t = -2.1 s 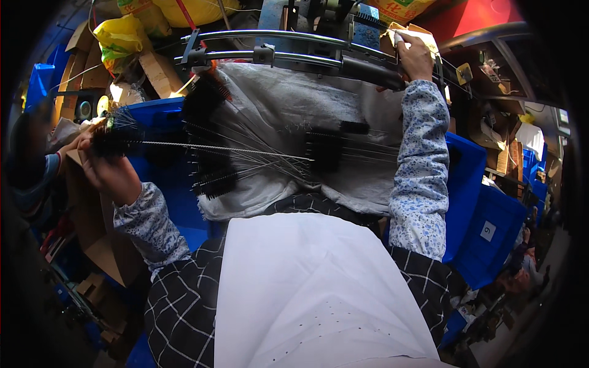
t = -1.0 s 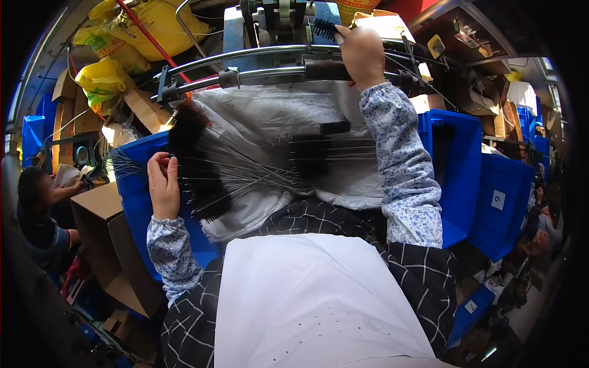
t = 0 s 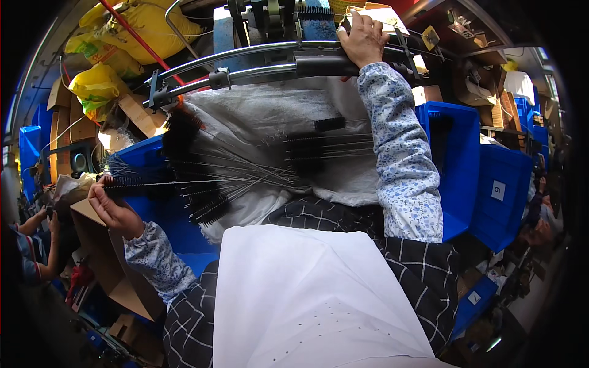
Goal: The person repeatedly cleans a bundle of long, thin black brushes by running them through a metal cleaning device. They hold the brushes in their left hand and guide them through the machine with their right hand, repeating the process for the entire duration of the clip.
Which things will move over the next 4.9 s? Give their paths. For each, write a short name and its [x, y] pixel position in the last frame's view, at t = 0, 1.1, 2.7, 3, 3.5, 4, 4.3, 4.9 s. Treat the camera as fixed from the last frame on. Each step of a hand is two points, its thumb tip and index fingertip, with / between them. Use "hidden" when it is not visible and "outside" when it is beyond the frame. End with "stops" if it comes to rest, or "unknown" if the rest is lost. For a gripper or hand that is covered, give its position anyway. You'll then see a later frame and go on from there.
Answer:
black wire-stem brush: [318, 12] [319, 13] [271, 12] [291, 12] [330, 12] hidden hidden hidden
black wire-stem brush: [133, 186] [113, 193] [120, 193] [124, 188] [163, 139] [249, 118] [316, 19] [310, 10]
sliding metal carriage with black grip: [327, 65] [327, 67] [259, 73] [292, 67] [328, 65] stops
left hand: [97, 192]/[103, 181] [100, 189]/[80, 196] [101, 192]/[81, 196] [92, 195]/[86, 186] [117, 147]/[122, 137] [192, 140]/[198, 132] [164, 162]/[167, 163] [120, 158]/[127, 155]
right hand: [343, 28]/[350, 11] [344, 32]/[355, 16] [290, 26]/[293, 17] [315, 27]/[319, 14] [368, 22]/[367, 18] [274, 115]/[269, 105] [329, 25]/[325, 15] [333, 18]/[320, 9]

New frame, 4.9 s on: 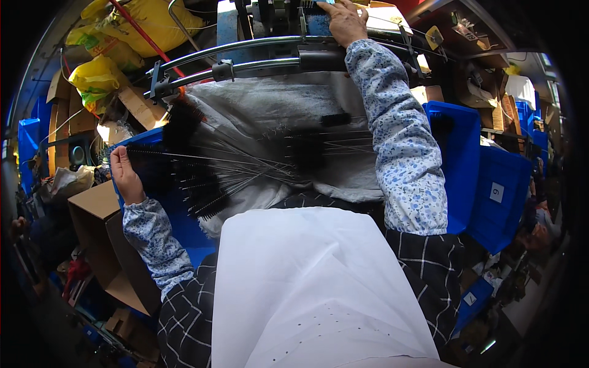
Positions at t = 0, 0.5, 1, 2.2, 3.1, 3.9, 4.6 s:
black wire-stem brush: [311, 6] [306, 7] [291, 7] [337, 10] [311, 109] stops
black wire-stem brush: [149, 153] [99, 173] [94, 194] [170, 122] [223, 143] [312, 11] [318, 8]
sliding metal carriage with black grip: [329, 60] [313, 60] [297, 59] [327, 59] stops
left hand: [118, 152]/[125, 150] [81, 179]/[66, 178] [76, 199]/[64, 199] [127, 130]/[132, 117] [174, 156]/[181, 145] [173, 160]/[173, 164] [72, 205]/[72, 191]
right hand: [334, 13]/[322, 5] [332, 24]/[338, 10] [319, 22]/[325, 8] [371, 23]/[371, 18] [252, 135]/[243, 123] [327, 17]/[324, 9] [338, 21]/[344, 2]

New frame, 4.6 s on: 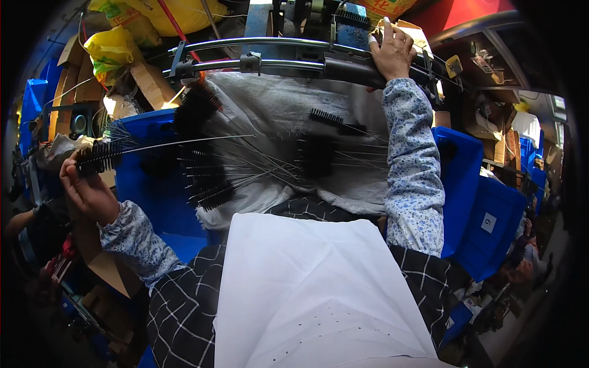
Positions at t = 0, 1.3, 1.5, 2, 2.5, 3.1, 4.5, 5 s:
black wire-stem brush: [355, 19] [317, 8] [338, 14] [366, 22] hidden hidden hidden hidden
black wire-stem brush: [103, 157] [118, 140] [116, 143] [158, 114] [283, 118] [370, 29] [349, 20] [355, 20]
sliding metal carriage with black grip: [355, 72] [303, 61] [334, 65] [357, 72] stops
left hand: [70, 169]/[73, 154] [76, 149]/[82, 134] [75, 153]/[79, 139] [123, 115]/[129, 101] [235, 110]/[242, 104] [167, 123]/[171, 123] [90, 153]/[98, 141] [87, 158]/[95, 143]
right hand: [372, 36]/[381, 19] [333, 27]/[339, 19] [360, 33]/[367, 20] [405, 42]/[404, 39] [304, 120]/[298, 112] [382, 41]/[382, 33] [366, 28]/[357, 16] [372, 40]/[384, 24]

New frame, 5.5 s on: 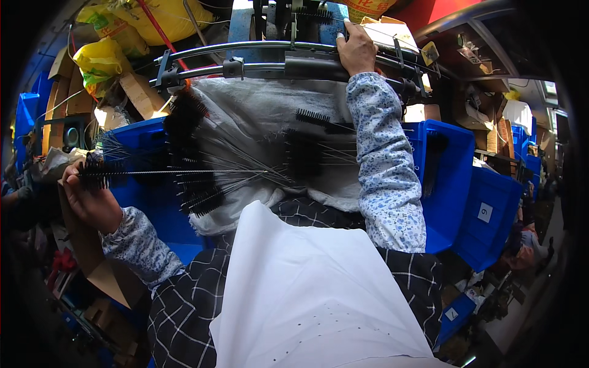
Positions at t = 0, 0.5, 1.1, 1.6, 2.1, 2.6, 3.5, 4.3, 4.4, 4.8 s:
black wire-stem brush: [318, 16] [312, 15] [318, 16] [288, 13] [340, 19] [332, 87] hidden hidden hidden hidden
black wire-stem brush: [108, 174] [121, 169] [125, 163] [122, 164] [119, 157] [197, 113] [335, 25] [336, 18] [333, 18] [313, 15]
black wire-stem brush: hidden hidden hidden hidden hidden hidden hidden [112, 154] [99, 160] [93, 177]
sliding metal carriage with black grip: [317, 69] [312, 68] [317, 68] [275, 68] [340, 71] [340, 71] [340, 71] [339, 72] [335, 72] [313, 68]
left hand: [69, 180]/[75, 166] [84, 172]/[90, 162] [86, 169]/[94, 158] [83, 170]/[89, 160] [83, 166]/[88, 153] [160, 101]/[170, 92] [159, 138]/[163, 140] [80, 153]/[83, 145] [79, 157]/[70, 155] [77, 169]/[62, 171]
right hand: [341, 35]/[348, 21] [339, 35]/[345, 21] [341, 35]/[348, 21] [304, 30]/[312, 15] [362, 34]/[367, 24] [381, 92]/[374, 81] [345, 32]/[347, 23] [361, 39]/[368, 26] [356, 39]/[363, 26] [338, 34]/[346, 20]

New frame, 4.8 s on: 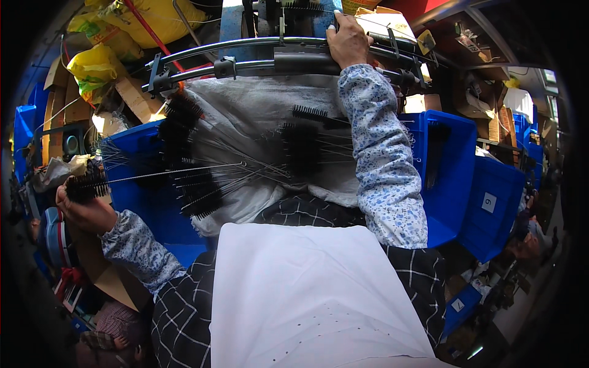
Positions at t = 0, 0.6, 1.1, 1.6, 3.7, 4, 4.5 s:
black wire-stem brush: [304, 8] [283, 7] [337, 11] hidden hidden hidden hidden
black wire-stem brush: [93, 186] [128, 154] [160, 130] [250, 118] [342, 22] [347, 23] hidden
sliding metal carriage with black grip: [306, 63] [278, 63] [333, 64] stops
left hand: [77, 180]/[61, 183] [88, 156]/[94, 144] [117, 133]/[121, 124] [202, 114]/[209, 107] [136, 229]/[198, 183] [177, 284]/[192, 230] outside
right hand: [331, 27]/[338, 12] [308, 24]/[315, 10] [370, 19]/[377, 15] [302, 135]/[292, 122] [352, 33]/[356, 25] stops

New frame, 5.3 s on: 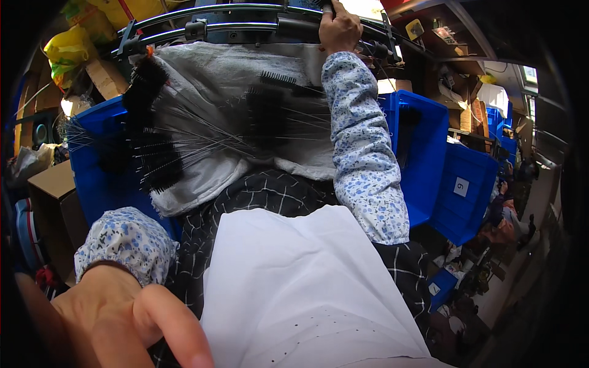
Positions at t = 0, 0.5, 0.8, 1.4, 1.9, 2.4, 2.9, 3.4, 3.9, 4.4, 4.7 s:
black wire-stem brush: hidden hidden [325, 5] outside outside outside outside outside outside stops
right hand: [328, 6]/[334, 0] [328, 5]/outside [330, 6]/outside [329, 7]/outside [329, 7]/outside [330, 8]/[337, 0] [332, 8]/[338, 1] [330, 6]/outside [329, 6]/outside [320, 6]/outside [321, 2]/outside

